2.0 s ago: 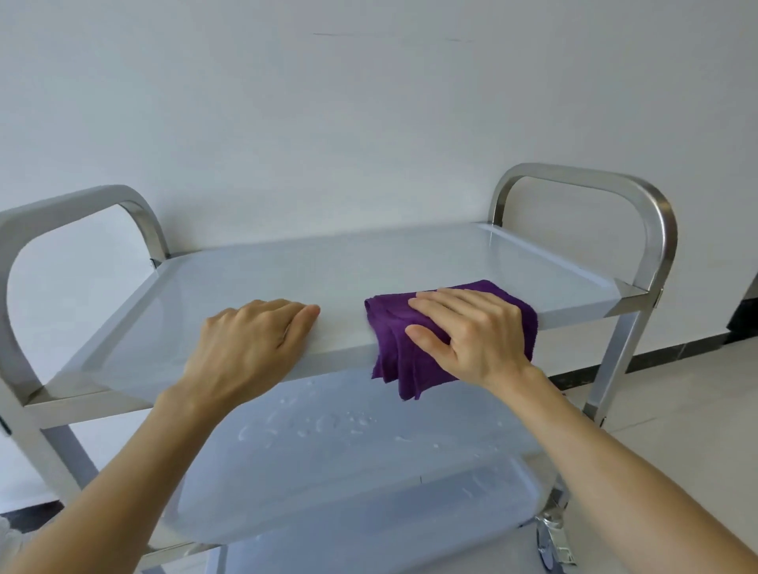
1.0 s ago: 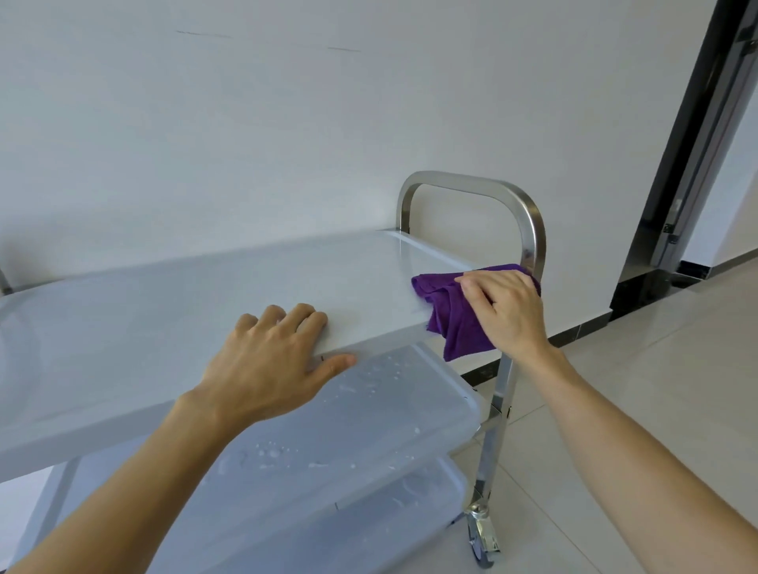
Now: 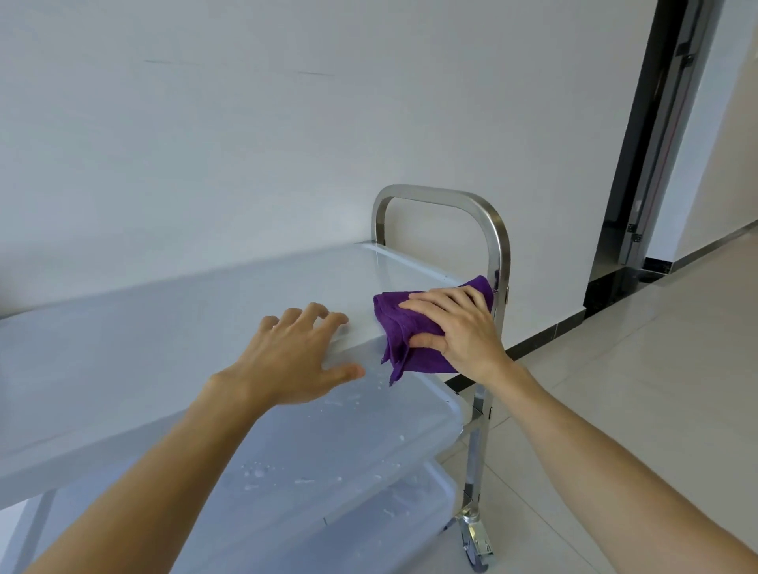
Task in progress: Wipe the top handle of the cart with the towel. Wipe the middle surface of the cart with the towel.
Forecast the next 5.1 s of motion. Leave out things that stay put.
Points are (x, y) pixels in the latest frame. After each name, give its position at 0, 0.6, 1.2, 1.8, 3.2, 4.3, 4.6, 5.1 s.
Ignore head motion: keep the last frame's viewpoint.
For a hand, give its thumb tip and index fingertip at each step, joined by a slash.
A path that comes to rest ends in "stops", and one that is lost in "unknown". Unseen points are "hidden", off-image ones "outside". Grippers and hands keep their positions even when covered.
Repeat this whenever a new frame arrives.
purple towel: (420, 327) (558, 340) (503, 288) (484, 364) (422, 377) (404, 397) (404, 401) (357, 419)
left hand: (365, 370)/(345, 323) (369, 365)/(360, 316) (431, 315)/(401, 303) (428, 321)/(400, 303) (429, 323)/(394, 306) (409, 350)/(411, 335) (333, 452)/(332, 434) (289, 469)/(294, 448)
right hand: (405, 331)/(406, 303) (574, 280)/(560, 295) (512, 276)/(510, 280) (466, 364)/(491, 341) (412, 377)/(435, 350) (399, 412)/(395, 384) (396, 416)/(394, 387) (352, 436)/(345, 415)

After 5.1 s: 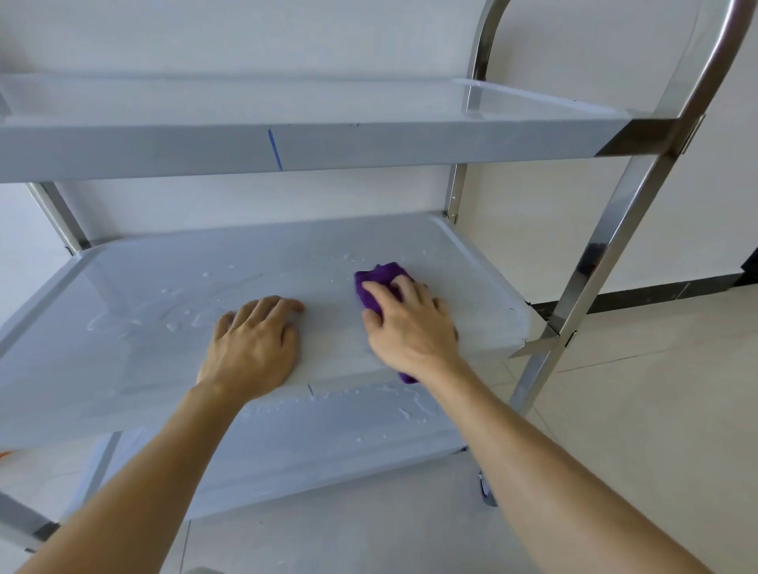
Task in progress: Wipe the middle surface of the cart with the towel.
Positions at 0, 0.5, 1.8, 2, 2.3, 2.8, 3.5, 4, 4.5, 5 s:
purple towel: (384, 295) (472, 290) (383, 272) (429, 236) (345, 227) (442, 238) (331, 292) (344, 300) (250, 323) (321, 281)
left hand: (286, 322)/(301, 305) (285, 321)/(300, 302) (284, 313)/(276, 280) (286, 312)/(277, 278) (284, 310)/(275, 277) (284, 310)/(275, 276) (275, 306)/(264, 284) (211, 316)/(211, 296) (196, 317)/(205, 294) (203, 314)/(210, 293)
right hand: (371, 311)/(371, 287) (475, 294)/(464, 274) (389, 280)/(376, 258) (430, 242)/(427, 226) (337, 236)/(334, 222) (440, 243)/(437, 226) (340, 314)/(319, 286) (351, 317)/(333, 288) (231, 348)/(228, 311) (304, 303)/(311, 271)

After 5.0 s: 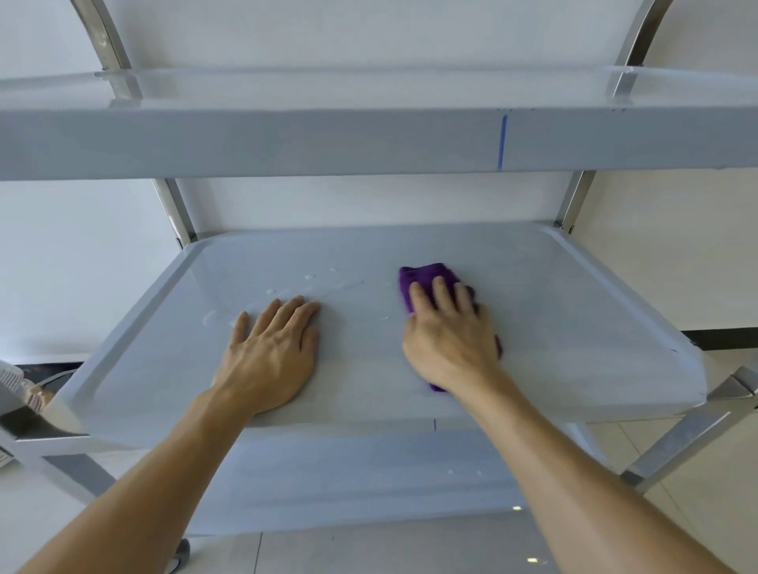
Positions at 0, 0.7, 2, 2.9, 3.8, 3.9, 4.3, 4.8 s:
purple towel: (434, 296) (385, 338) (407, 250) (271, 306) (192, 385) (177, 386) (360, 359) (170, 380)
left hand: (310, 322)/(314, 299) (400, 318)/(383, 289) (435, 254)/(428, 236) (294, 317)/(291, 284) (201, 417)/(213, 360) (199, 403)/(202, 355) (402, 409)/(387, 359) (184, 405)/(192, 348)
right hand: (415, 319)/(420, 283) (470, 287)/(464, 274) (463, 288)/(460, 271) (412, 289)/(411, 267) (384, 309)/(389, 280) stops

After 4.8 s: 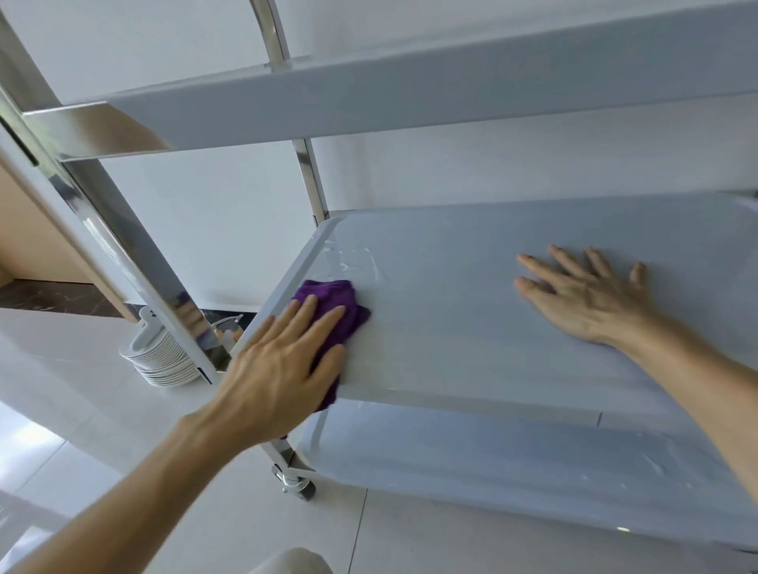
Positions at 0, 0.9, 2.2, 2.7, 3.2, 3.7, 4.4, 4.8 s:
purple towel: (327, 321) (372, 284) (450, 226) (366, 217) (453, 244) (443, 290) (434, 304) (390, 347)
left hand: (339, 342)/(342, 298) (383, 304)/(387, 265) (469, 238)/(466, 211) (385, 222)/(372, 206) (480, 261)/(472, 234) (467, 319)/(464, 278) (457, 317)/(455, 284) (398, 397)/(404, 335)
right hand: (520, 282)/(523, 253) (511, 273)/(518, 246) (513, 272)/(522, 242) (512, 274)/(523, 241) (513, 271)/(522, 243) (515, 270)/(523, 244) (511, 301)/(508, 301) (507, 301)/(506, 305)

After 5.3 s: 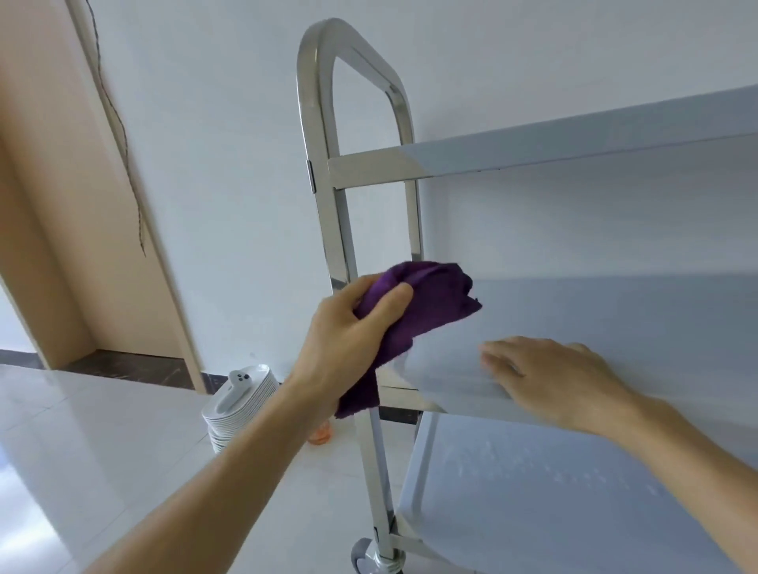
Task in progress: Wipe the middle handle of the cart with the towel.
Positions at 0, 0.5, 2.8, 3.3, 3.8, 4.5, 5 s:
purple towel: (409, 314) (234, 193) hidden hidden (475, 450) (475, 492) (469, 491)
left hand: (406, 285)/(413, 280) (178, 167)/(202, 175) unknown
right hand: (493, 351)/(495, 378) (481, 359)/(475, 353) unknown

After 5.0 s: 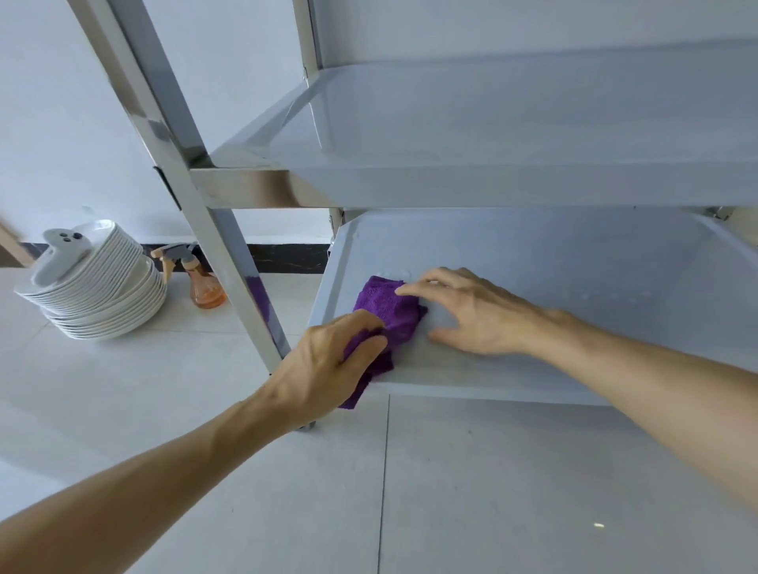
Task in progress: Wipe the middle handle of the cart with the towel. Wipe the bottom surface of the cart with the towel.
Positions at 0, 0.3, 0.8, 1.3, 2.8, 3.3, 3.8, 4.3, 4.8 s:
purple towel: (381, 325) (379, 332) (416, 337) (412, 344) (432, 289) (421, 250) (431, 270) (372, 260) (521, 291)
left hand: (377, 334)/(383, 334) (345, 272)/(358, 281) (359, 257)/(362, 252) (276, 340)/(272, 338) (371, 407)/(384, 369) (377, 382)/(401, 344) (376, 380)/(399, 347) (376, 383)/(399, 347) (442, 318)/(436, 299)
right hand: (432, 330)/(400, 289) (418, 313)/(406, 299) (454, 283)/(452, 272) (372, 348)/(370, 303) (385, 289)/(395, 259) (376, 250)/(390, 229) (404, 276)/(395, 253) (330, 271)/(331, 247) (490, 294)/(479, 264)

